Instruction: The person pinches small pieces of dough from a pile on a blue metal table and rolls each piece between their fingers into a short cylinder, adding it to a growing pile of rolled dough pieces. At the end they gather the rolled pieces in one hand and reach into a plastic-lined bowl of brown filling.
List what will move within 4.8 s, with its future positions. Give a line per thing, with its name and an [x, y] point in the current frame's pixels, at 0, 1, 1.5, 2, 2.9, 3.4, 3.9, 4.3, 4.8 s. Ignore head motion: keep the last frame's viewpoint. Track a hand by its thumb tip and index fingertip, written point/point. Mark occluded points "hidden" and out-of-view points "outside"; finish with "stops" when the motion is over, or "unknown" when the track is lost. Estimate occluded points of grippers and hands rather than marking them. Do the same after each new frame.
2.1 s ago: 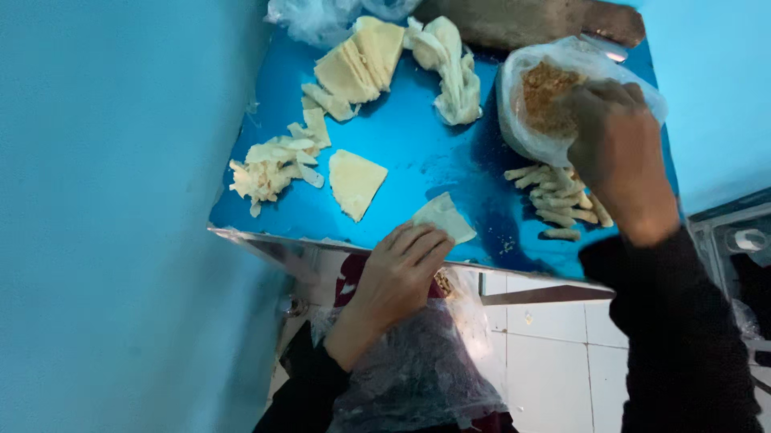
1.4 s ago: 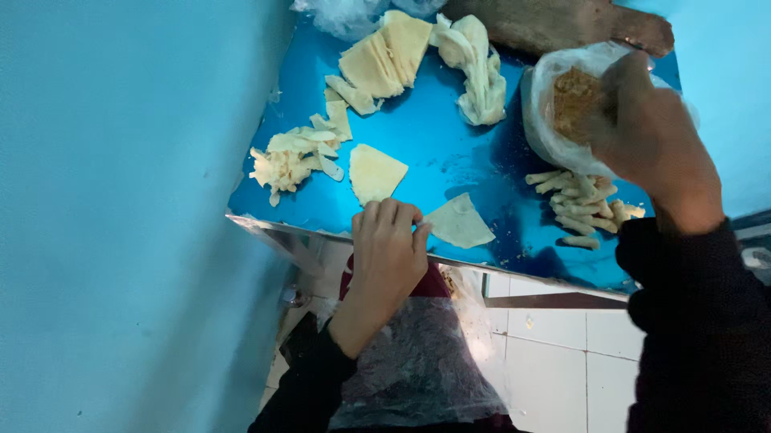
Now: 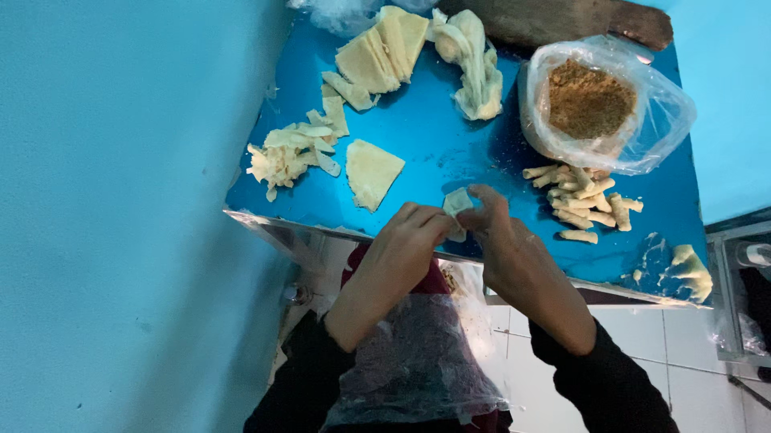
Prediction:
thin pale dough wrapper: [458, 212] [455, 214] [458, 216] [453, 197] hidden hidden hidden hidden hidden
thin pale dough wrapper: hidden hidden hidden hidden [374, 162] [380, 156] [443, 147] [430, 188] [456, 203]
left hand: [438, 239]/[448, 227] [446, 204]/[445, 204] [438, 217]/[441, 210] [458, 220]/[443, 174] [366, 176]/[357, 146] [383, 172]/[368, 148] [374, 168]/[376, 160] [404, 177]/[411, 167] [438, 219]/[441, 200]
right hand: [485, 239]/[476, 192] [463, 213]/[470, 159] [469, 214]/[472, 174] [473, 233]/[467, 185] [386, 170]/[402, 134] [398, 169]/[408, 139] [461, 140]/[484, 106] [461, 185]/[469, 150] [493, 236]/[478, 193]

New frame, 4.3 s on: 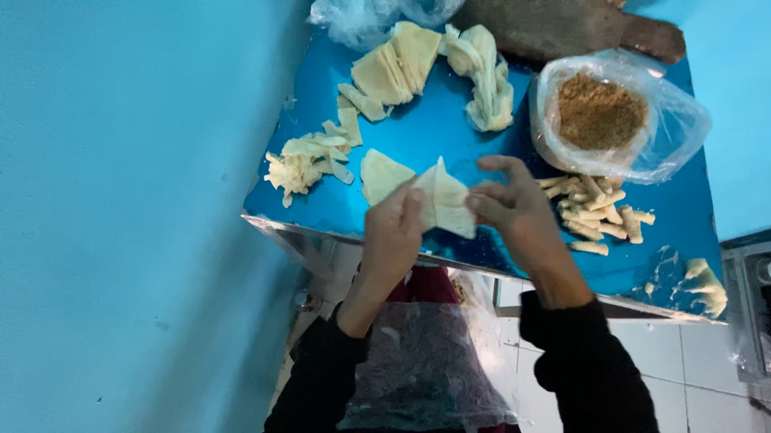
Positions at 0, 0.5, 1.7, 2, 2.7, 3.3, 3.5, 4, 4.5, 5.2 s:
thin pale dough wrapper: [443, 201] [469, 217] [483, 237] [483, 237] [482, 238] [480, 234] [481, 228] [483, 224] stops
left hand: [417, 189]/[424, 179] [451, 232]/[454, 213] [461, 257]/[466, 246] [450, 238]/[439, 229] [454, 233]/[445, 231] [463, 259]/[470, 245] [468, 239]/[469, 233] [467, 244]/[470, 237] [462, 235]/[466, 228] [474, 244]/[470, 202]
right hand: [474, 198]/[483, 163] [507, 250]/[492, 206] [562, 123]/[569, 109] [597, 109]/[623, 85] [519, 252]/[518, 218] [501, 265]/[498, 208] [487, 252]/[495, 196] [492, 245]/[500, 200] [488, 242]/[492, 201] [499, 260]/[492, 210]

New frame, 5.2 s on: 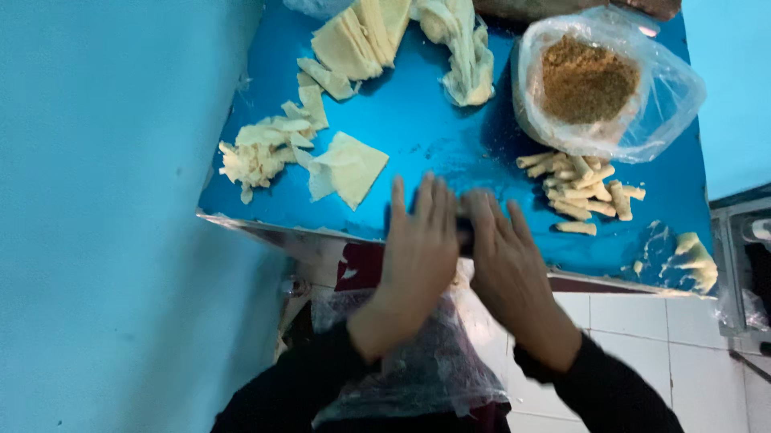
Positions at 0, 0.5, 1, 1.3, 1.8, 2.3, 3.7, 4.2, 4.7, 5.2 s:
thin pale dough wrapper: [461, 209] [525, 229] [599, 251] stops
thin pale dough wrapper: [329, 168] [336, 162] [482, 220] [477, 225] [465, 230] [465, 226] [463, 230] [463, 225] [464, 216] [462, 211]
left hand: [457, 232]/[451, 187] [336, 144]/[330, 141] [441, 211]/[430, 197] [465, 232]/[463, 217] [449, 262]/[457, 230] [445, 258]/[459, 238] [443, 233]/[435, 228] [442, 248]/[450, 237] [447, 239]/[452, 225] [448, 220]/[446, 215]
right hand: [484, 248]/[474, 195] [587, 204]/[584, 171] [692, 274]/[685, 230] [708, 300]/[679, 273] [503, 224]/[463, 198] [564, 108]/[574, 86] [499, 245]/[502, 204] [475, 261]/[485, 205] [474, 230]/[476, 186] [479, 222]/[483, 175]

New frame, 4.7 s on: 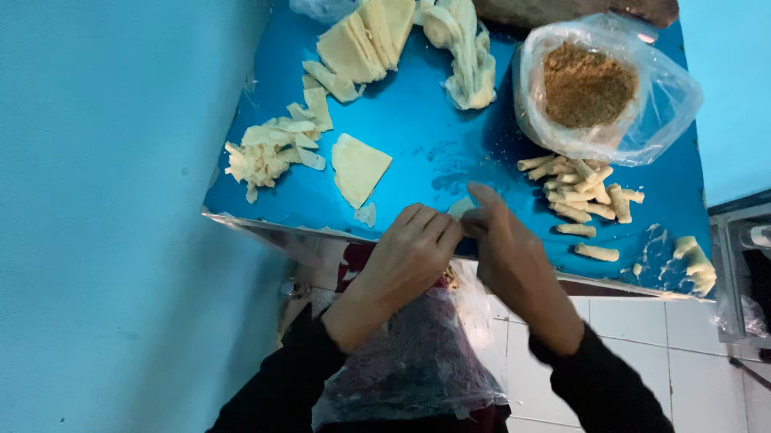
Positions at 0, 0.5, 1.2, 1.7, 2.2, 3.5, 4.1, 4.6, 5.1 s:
thin pale dough wrapper: [463, 216] [461, 212] [463, 217] [528, 224] [605, 233] stops
thin pale dough wrapper: hidden hidden hidden [364, 167] [361, 165] [469, 214] [463, 214] [472, 225] [470, 224]
left hand: [446, 239]/[451, 225] [447, 220]/[445, 215] [461, 244]/[452, 201] [348, 155]/[338, 149] [351, 146]/[354, 135] [434, 255]/[439, 245] [446, 251]/[455, 228] [443, 251]/[451, 238] [437, 261]/[455, 244]
right hand: [472, 231]/[475, 187] [477, 222]/[482, 176] [483, 244]/[478, 199] [588, 219]/[592, 184] [376, 168]/[399, 130] [488, 204]/[504, 169] [471, 241]/[480, 211] [696, 306]/[682, 278] [494, 225]/[453, 201]

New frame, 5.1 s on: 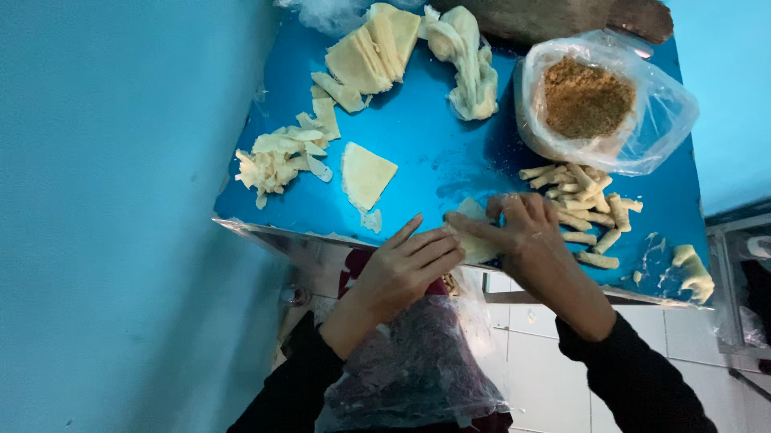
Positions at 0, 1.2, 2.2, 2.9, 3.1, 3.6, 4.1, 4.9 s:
left hand: [441, 269]/[459, 252] [441, 262]/[438, 249] [446, 253]/[438, 249] [447, 251]/[443, 244] [444, 253]/[442, 246] [455, 270]/[454, 257] [451, 253]/[457, 245] [451, 232]/[453, 236]
right hand: [497, 233]/[457, 209] [549, 118]/[564, 88] [486, 264]/[484, 234] [494, 259]/[478, 236] [499, 254]/[494, 235] [497, 262]/[485, 247] [477, 276]/[477, 216] [476, 238]/[472, 187]

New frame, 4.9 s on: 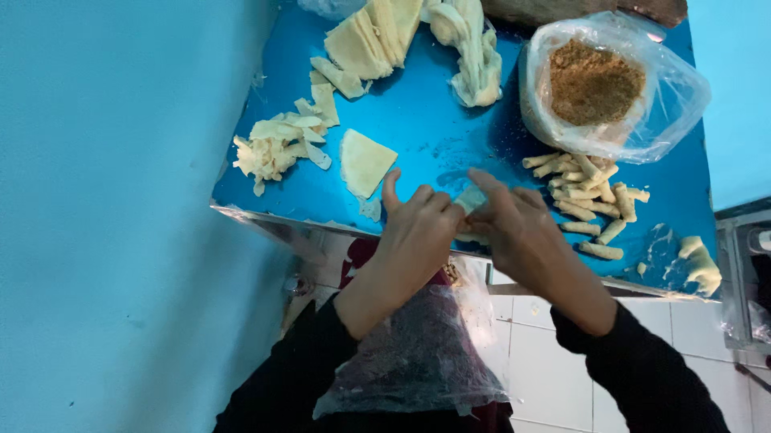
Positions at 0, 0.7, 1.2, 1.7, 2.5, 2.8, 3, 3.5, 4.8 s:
thin pale dough wrapper: [470, 212] [467, 207] [463, 189] hidden hidden hidden hidden hidden hidden
left hand: [451, 220]/[453, 223] [446, 221]/[446, 224] [458, 233]/[451, 180] [459, 262]/[448, 219] [443, 229]/[429, 217] [449, 223]/[438, 223] [444, 220]/[437, 224] [451, 219]/[443, 222] [461, 223]/[462, 224]
right hand: [476, 226]/[472, 173] [485, 221]/[472, 169] [490, 235]/[473, 184] [565, 205]/[560, 184] [554, 100]/[575, 59] [498, 180]/[511, 155] [463, 227]/[466, 213] [512, 237]/[514, 197] [486, 222]/[488, 168]

